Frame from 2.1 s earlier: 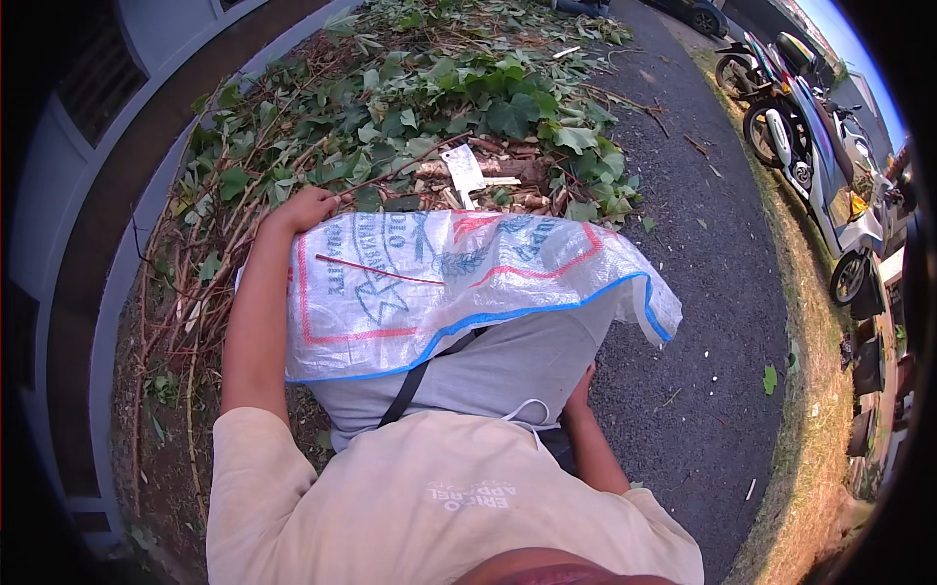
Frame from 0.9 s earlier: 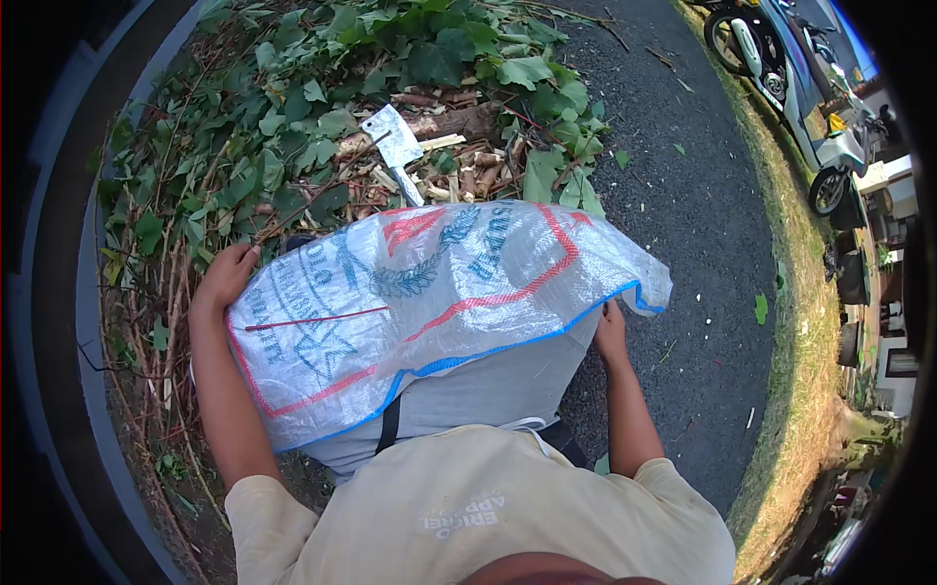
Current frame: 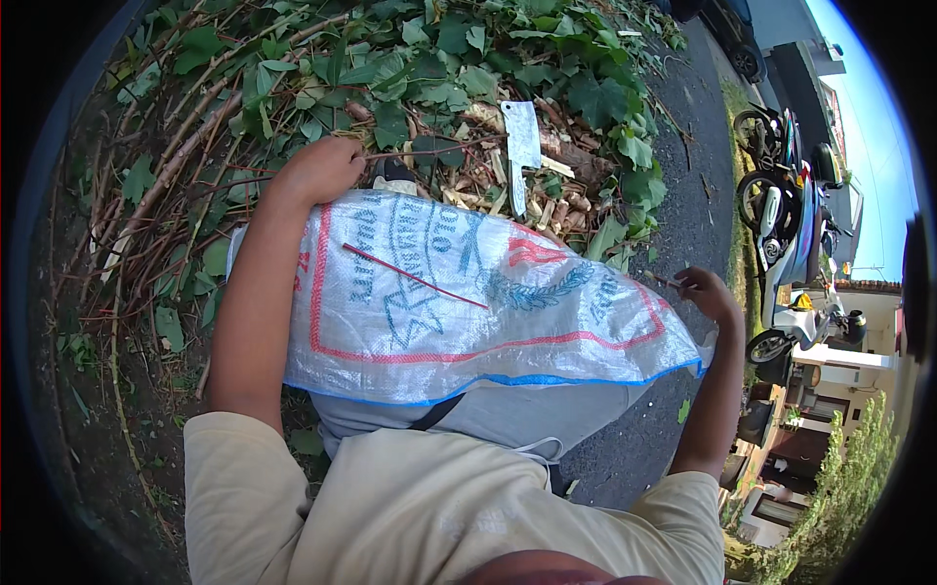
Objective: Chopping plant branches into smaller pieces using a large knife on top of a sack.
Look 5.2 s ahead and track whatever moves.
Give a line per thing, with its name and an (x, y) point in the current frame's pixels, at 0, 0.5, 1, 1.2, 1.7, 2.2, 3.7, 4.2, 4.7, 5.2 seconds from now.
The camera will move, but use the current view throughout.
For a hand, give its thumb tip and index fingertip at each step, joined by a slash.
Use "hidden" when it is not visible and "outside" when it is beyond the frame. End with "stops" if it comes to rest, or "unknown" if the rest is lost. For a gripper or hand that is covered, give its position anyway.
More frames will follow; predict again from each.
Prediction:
steel cleaver: (521, 143) (517, 142) (539, 134) (589, 125) (524, 156) (536, 167) stops
thin reddish-brown branch: (410, 154) (423, 131) (438, 109) (441, 117) (437, 128) (442, 131) (435, 136) (431, 145) (431, 138) (433, 137)
left hand: (362, 161)/(350, 163) (356, 143)/(344, 142) (376, 119)/(359, 127) (381, 138)/(367, 146) (397, 141)/(389, 138) (407, 138)/(399, 136) (393, 147)/(391, 146) stops
right hand: (682, 292)/(679, 278) (497, 199)/(516, 194) (553, 166)/(559, 177) (595, 156)/(584, 180) (535, 189)/(538, 198) (692, 237)/(689, 242) (671, 299)/(657, 292) (664, 300)/(649, 291) (635, 352)/(621, 341) (639, 350)/(626, 336)

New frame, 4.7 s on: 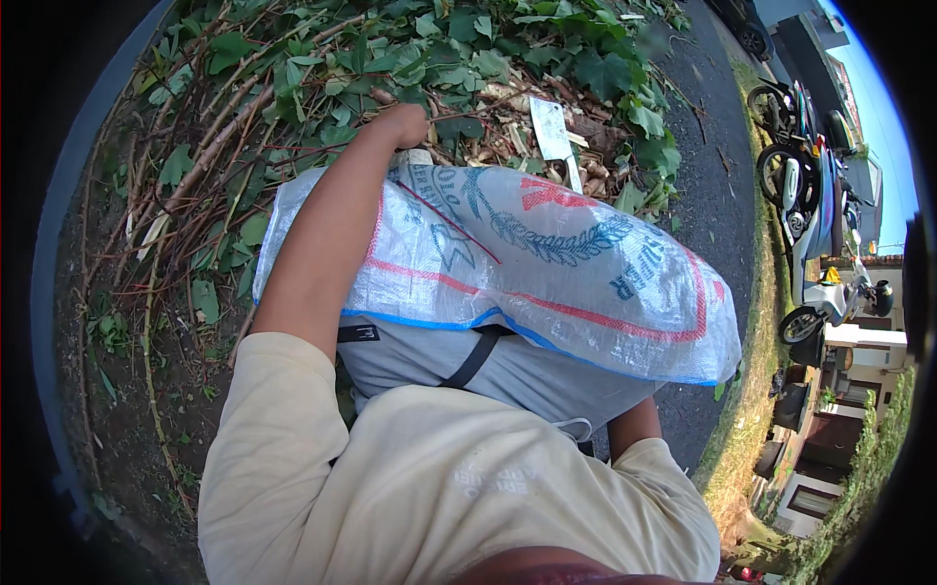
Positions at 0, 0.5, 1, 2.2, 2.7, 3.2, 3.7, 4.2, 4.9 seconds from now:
white printed woven sack: (498, 256) (498, 256) (518, 247) (504, 231) (546, 257) (569, 279) (561, 280) (524, 218) (507, 257)
thin reddish-brown branch: (454, 114) (455, 114) (465, 107) (415, 101) (448, 106) (446, 92) (434, 84) (452, 27) (483, 92)
left hand: (423, 127)/(415, 131) (422, 127)/(413, 128) (411, 124)/(402, 125) (362, 119)/(354, 106) (401, 118)/(392, 107) (391, 99)/(385, 89) (369, 107)/(364, 97) (393, 65)/(364, 49) (422, 88)/(386, 110)
right hand: (668, 315)/(653, 306) (671, 313)/(657, 301) (682, 306)/(672, 292) (633, 323)/(629, 313) (661, 362)/(659, 350) (679, 381)/(677, 368) (675, 381)/(672, 370) (655, 350)/(649, 344) (679, 322)/(685, 293)

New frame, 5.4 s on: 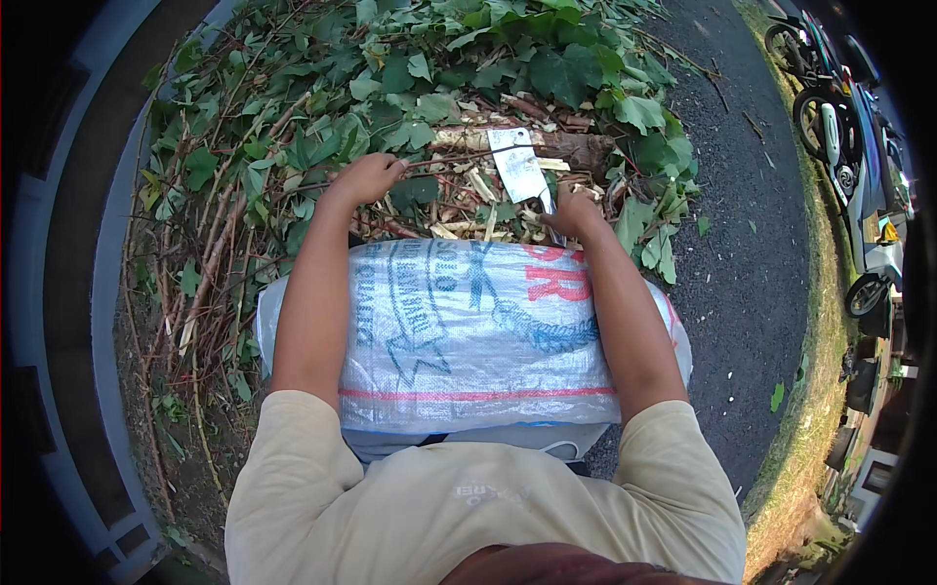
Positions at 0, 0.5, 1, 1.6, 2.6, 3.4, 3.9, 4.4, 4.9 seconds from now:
steel cleaver: (518, 168) (542, 149) (509, 141) (514, 116) (533, 71) (521, 132) (515, 80) (519, 128) (492, 134)
thin reddish-brown branch: (454, 158) (422, 126) (432, 166) (436, 158) (443, 153) (448, 152) (443, 150) (437, 129) (444, 141)
left hand: (401, 159)/(389, 167) (375, 142)/(363, 152) (400, 189)/(377, 200) (408, 172)/(379, 192) (413, 172)/(397, 179) (417, 166)/(398, 168) (410, 169)/(391, 175) (405, 143)/(388, 157) (420, 165)/(411, 166)
right hand: (542, 218)/(568, 187) (574, 185)/(579, 182) (532, 176)/(538, 168) (530, 165)/(538, 158) (549, 130)/(546, 135) (537, 155)/(541, 162) (539, 135)/(540, 136) (539, 153)/(548, 151) (513, 162)/(524, 164)

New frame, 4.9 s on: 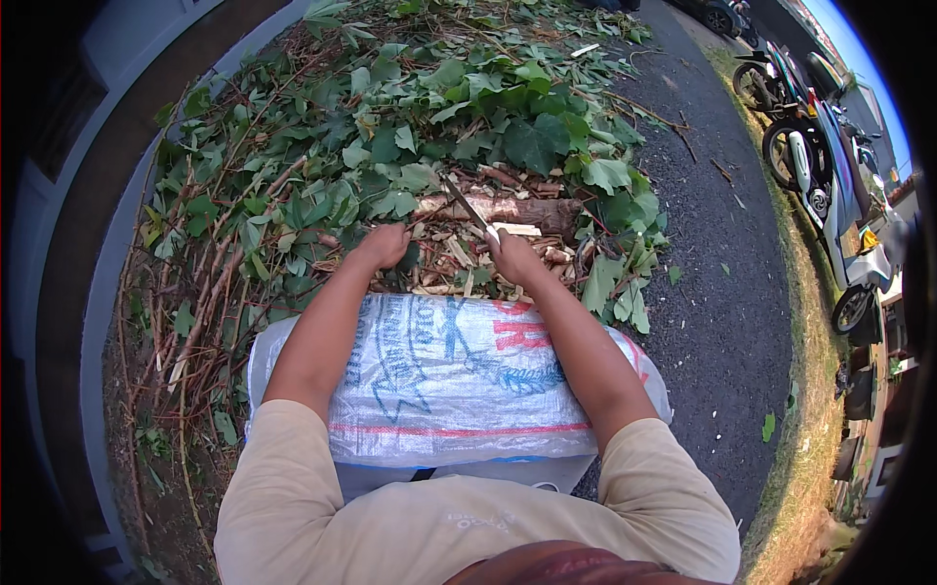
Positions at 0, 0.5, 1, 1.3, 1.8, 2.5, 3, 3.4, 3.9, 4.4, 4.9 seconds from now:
steel cleaver: (468, 208) (471, 203) (517, 136) (480, 202) (482, 170) (476, 202) (490, 148) (487, 155) (480, 202) (481, 200) (539, 143)
thin reddish-brown branch: (426, 215) (394, 234) (412, 225) (416, 227) (412, 225) (414, 225) (405, 205) (412, 225) stops
left hand: (404, 237)/(396, 237) (359, 256)/(349, 266) (380, 243)/(372, 254) (386, 244)/(378, 255) (386, 245)/(380, 258) (393, 240)/(386, 250) (371, 217)/(364, 226) (381, 242)/(375, 251) stops
right hand: (487, 233)/(498, 235) (492, 222)/(500, 229) (524, 193)/(519, 195) (492, 224)/(498, 235) (502, 219)/(500, 233) (501, 228)/(504, 225) (509, 207)/(510, 195) (511, 203)/(512, 198) (503, 221)/(506, 235) (491, 228)/(498, 239) (519, 203)/(508, 213)

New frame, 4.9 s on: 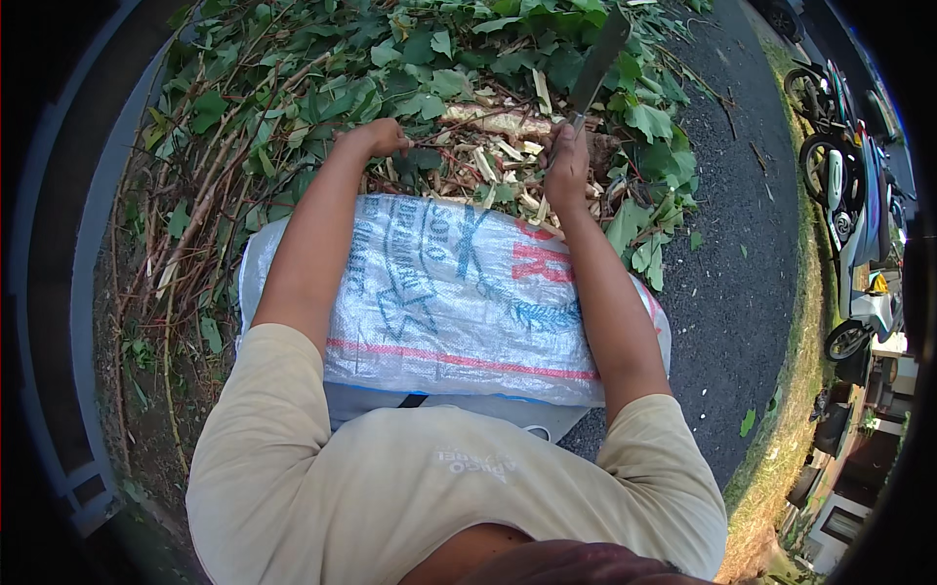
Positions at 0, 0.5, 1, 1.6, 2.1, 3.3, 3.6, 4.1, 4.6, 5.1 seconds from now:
steel cleaver: (596, 69) (586, 44) (490, 122) (559, 61) (508, 116) (492, 118) (540, 97) (501, 112) (498, 113) (542, 55)
thin reddish-brown branch: (441, 133) (443, 133) (428, 135) (439, 85) (440, 133) (394, 149) (441, 124) (411, 163) (423, 208) (452, 124)
left hand: (407, 147)/(398, 155) (407, 146)/(399, 153) (401, 148)/(380, 146) (400, 101)/(381, 114) (412, 145)/(387, 154) (418, 163)/(394, 163) (437, 138)/(424, 141) (434, 163)/(425, 161) (429, 166)/(416, 165) (444, 127)/(430, 125)
right hand: (563, 125)/(548, 133) (581, 116)/(560, 124) (519, 149)/(519, 174) (568, 119)/(556, 135) (529, 144)/(529, 169) (510, 144)/(515, 169) (552, 126)/(544, 146) (525, 136)/(523, 157) (511, 138)/(512, 159) (553, 120)/(539, 138)

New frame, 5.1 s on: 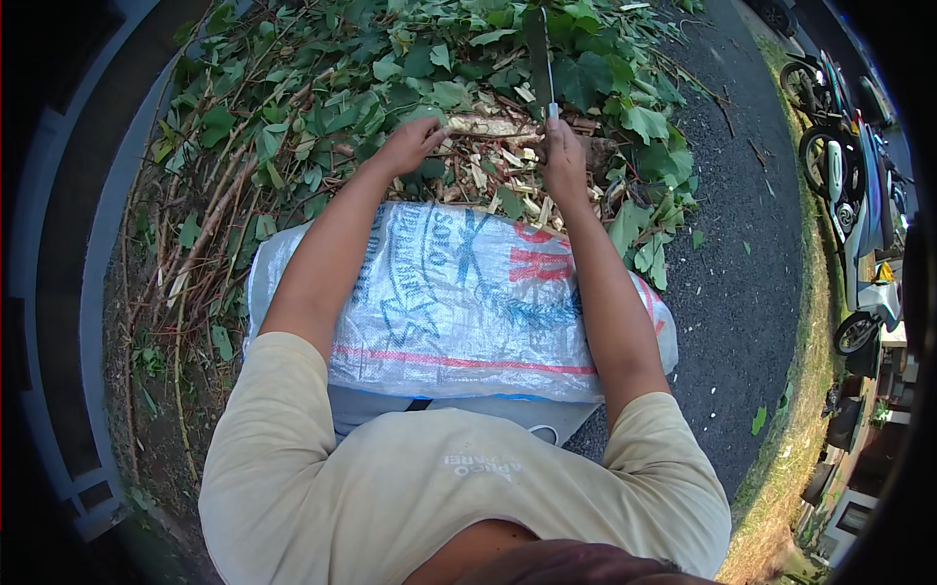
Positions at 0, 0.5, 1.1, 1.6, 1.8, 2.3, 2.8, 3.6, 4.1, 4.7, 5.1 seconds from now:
steel cleaver: (540, 63) (508, 123) (542, 70) (494, 114) (529, 52) (503, 121) (488, 123) (518, 106) (517, 123) (515, 69) (493, 125)
thin reddish-brown branch: (457, 132) (433, 162) (316, 187) (312, 184) (316, 186) (305, 187) (309, 180) (303, 144) (344, 103) (338, 99) (347, 107)
left hand: (450, 135)/(437, 133) (416, 171)/(412, 162) (415, 132)/(410, 147) (416, 138)/(422, 146) (418, 138)/(422, 144) (417, 125)/(425, 132) (413, 102)/(407, 129) (419, 148)/(402, 156) (415, 140)/(414, 137) (445, 131)/(431, 129) (454, 146)/(440, 142)
right hand: (553, 124)/(541, 143) (520, 155)/(517, 175) (541, 131)/(532, 144) (514, 143)/(518, 160) (527, 119)/(523, 132) (517, 146)/(514, 167) (504, 150)/(512, 164) (532, 137)/(535, 155) (535, 148)/(543, 171) (532, 123)/(537, 141) (513, 149)/(516, 173)

